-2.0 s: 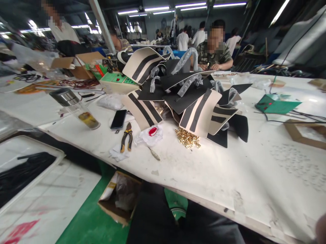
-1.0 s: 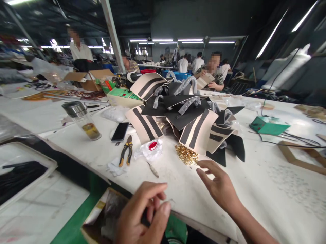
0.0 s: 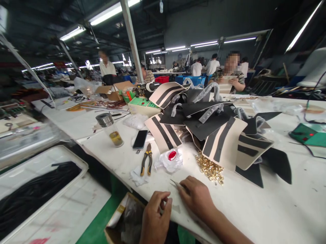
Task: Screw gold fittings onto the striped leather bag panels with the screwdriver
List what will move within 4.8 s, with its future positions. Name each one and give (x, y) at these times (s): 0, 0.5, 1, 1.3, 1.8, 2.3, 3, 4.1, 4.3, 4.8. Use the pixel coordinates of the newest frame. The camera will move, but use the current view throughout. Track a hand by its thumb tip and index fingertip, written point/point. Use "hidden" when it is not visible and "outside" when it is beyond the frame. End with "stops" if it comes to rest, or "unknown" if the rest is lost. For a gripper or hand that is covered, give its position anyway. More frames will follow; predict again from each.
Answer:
small pale-handled screwdriver: (178, 186) (230, 191) (233, 194) (231, 185) (192, 161) (183, 153) (185, 154) (188, 154) (192, 158) (192, 172)
small gold fitting: hidden hidden hidden (207, 177) (180, 182) (163, 190) hidden (167, 179) (168, 179) (175, 179)
left hand: (170, 199)/(171, 196) (215, 185)/(215, 179) (214, 176)/(215, 177) (209, 179)/(209, 179) (180, 179)/(179, 178) (172, 184)/(169, 178) (165, 174)/(167, 177) (171, 176)/(167, 171) (172, 176)/(169, 177) (178, 179)/(175, 181)
right hand: (180, 185)/(180, 188) (246, 197)/(240, 205) (255, 199)/(245, 202) (249, 188)/(240, 193) (188, 162)/(188, 159) (176, 152)/(177, 153) (177, 152)/(178, 152) (182, 150)/(182, 152) (186, 155)/(186, 157) (194, 166)/(192, 167)

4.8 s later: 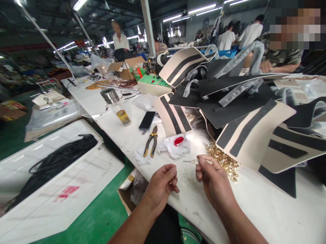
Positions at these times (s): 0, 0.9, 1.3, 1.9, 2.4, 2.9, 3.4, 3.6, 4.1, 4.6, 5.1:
small pale-handled screwdriver: (198, 161) (194, 168) (194, 169) (195, 169) (207, 159) (243, 148) (223, 153) (222, 153) (205, 155) (186, 141) (191, 138)
small gold fitting: (176, 167) (178, 170) (178, 170) (180, 172) (169, 167) stops
left hand: (178, 170)/(175, 169) (180, 171)/(178, 170) (181, 171)/(179, 170) (181, 170)/(180, 171) (171, 165)/(172, 166) (210, 171)/(209, 163) (217, 167)/(218, 159) (212, 172)/(213, 166) (195, 178)/(194, 173) (189, 175)/(189, 170) (189, 175)/(189, 170)
right hand: (200, 158)/(198, 159) (194, 166)/(194, 167) (193, 166)/(193, 167) (193, 166)/(193, 171) (210, 154)/(207, 159) (257, 146)/(249, 152) (231, 152)/(224, 153) (229, 152)/(221, 152) (206, 151)/(203, 151) (181, 140)/(182, 140) (185, 136)/(186, 137)

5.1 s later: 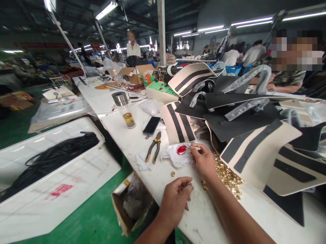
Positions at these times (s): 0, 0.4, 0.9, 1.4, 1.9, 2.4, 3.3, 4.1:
small pale-handled screwdriver: (196, 148) (195, 149) (196, 150) (199, 148) (199, 172) (198, 177) (197, 177) (221, 171)
small gold fitting: (189, 184) (191, 186) (188, 184) (184, 182) (181, 180) (181, 180) (182, 179) (169, 178)
right hand: (191, 146)/(190, 146) (191, 148)/(191, 148) (192, 148)/(192, 148) (194, 146)/(194, 146) (201, 167)/(200, 169) (199, 172)/(199, 176) (198, 173)/(198, 175) (224, 166)/(223, 171)

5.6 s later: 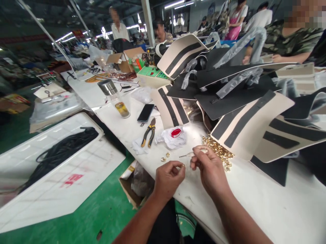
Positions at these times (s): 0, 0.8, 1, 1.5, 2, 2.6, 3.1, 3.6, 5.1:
small pale-handled screwdriver: (194, 153) (190, 155) (194, 155) (194, 158) (194, 158) (213, 149) (218, 147) (211, 149) (193, 161)
small gold fitting: (181, 166) (183, 165) (181, 163) (183, 164) (183, 164) (172, 163) (171, 161) (171, 158) (171, 158)
small gold fitting: hidden hidden hidden hidden hidden hidden hidden (191, 161) (184, 165)
left hand: (184, 168)/(184, 168) (184, 164)/(182, 166) (183, 164)/(181, 165) (184, 166)/(183, 166) (184, 166)/(183, 166) (171, 164)/(172, 164) (197, 162)/(199, 156) (191, 164)/(193, 161) (186, 168)/(187, 163)
right hand: (194, 149)/(194, 152) (192, 150)/(192, 153) (195, 150)/(195, 154) (194, 153)/(195, 157) (193, 153)/(193, 158) (213, 144)/(214, 148) (219, 142)/(218, 146) (212, 144)/(212, 149) (192, 157)/(193, 161)

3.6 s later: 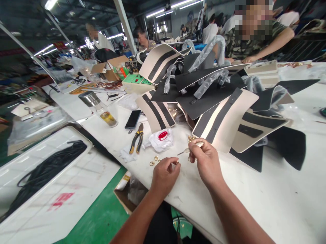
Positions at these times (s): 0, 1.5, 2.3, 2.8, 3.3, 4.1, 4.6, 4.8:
small pale-handled screwdriver: (190, 148) (175, 162) (176, 160) (181, 152) (195, 144) (179, 157) (176, 160) (176, 160)
small gold fitting: (177, 163) (170, 167) (169, 167) (162, 168) (156, 165) (156, 165) hidden hidden
left hand: (177, 165)/(179, 162) (173, 169)/(173, 164) (171, 168)/(172, 165) (164, 168)/(165, 165) (183, 163)/(182, 155) (173, 171)/(172, 168) (170, 168)/(171, 164) (170, 168)/(171, 164)
right hand: (190, 143)/(191, 149) (175, 159)/(175, 162) (173, 159)/(175, 162) (177, 150)/(180, 152) (195, 138)/(195, 142) (178, 151)/(180, 156) (174, 157)/(176, 160) (175, 157)/(176, 160)

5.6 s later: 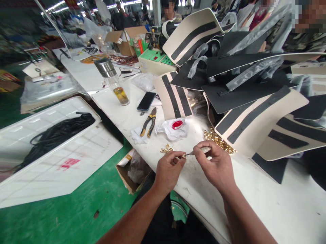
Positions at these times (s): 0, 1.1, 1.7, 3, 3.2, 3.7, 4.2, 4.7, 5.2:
small pale-handled screwdriver: (197, 152) (193, 154) (234, 133) (186, 125) (183, 124) (187, 124) (191, 123) (192, 120) (207, 153)
small gold fitting: (183, 156) (175, 153) (171, 150) hidden hidden hidden hidden hidden hidden
small gold fitting: hidden hidden hidden (191, 162) (190, 162) (188, 160) (187, 159) (181, 156) (187, 159)
left hand: (185, 159)/(186, 155) (175, 156)/(178, 153) (173, 154)/(174, 146) (192, 158)/(190, 158) (196, 159)/(192, 160) (196, 162)/(194, 161) (190, 160)/(185, 159) (182, 158)/(181, 157) (189, 161)/(183, 158)
right hand: (196, 148)/(196, 152) (192, 153)/(190, 154) (241, 130)/(231, 133) (181, 122)/(182, 123) (179, 122)/(180, 124) (183, 121)/(183, 123) (187, 119)/(185, 125) (189, 117)/(188, 124) (213, 147)/(207, 154)

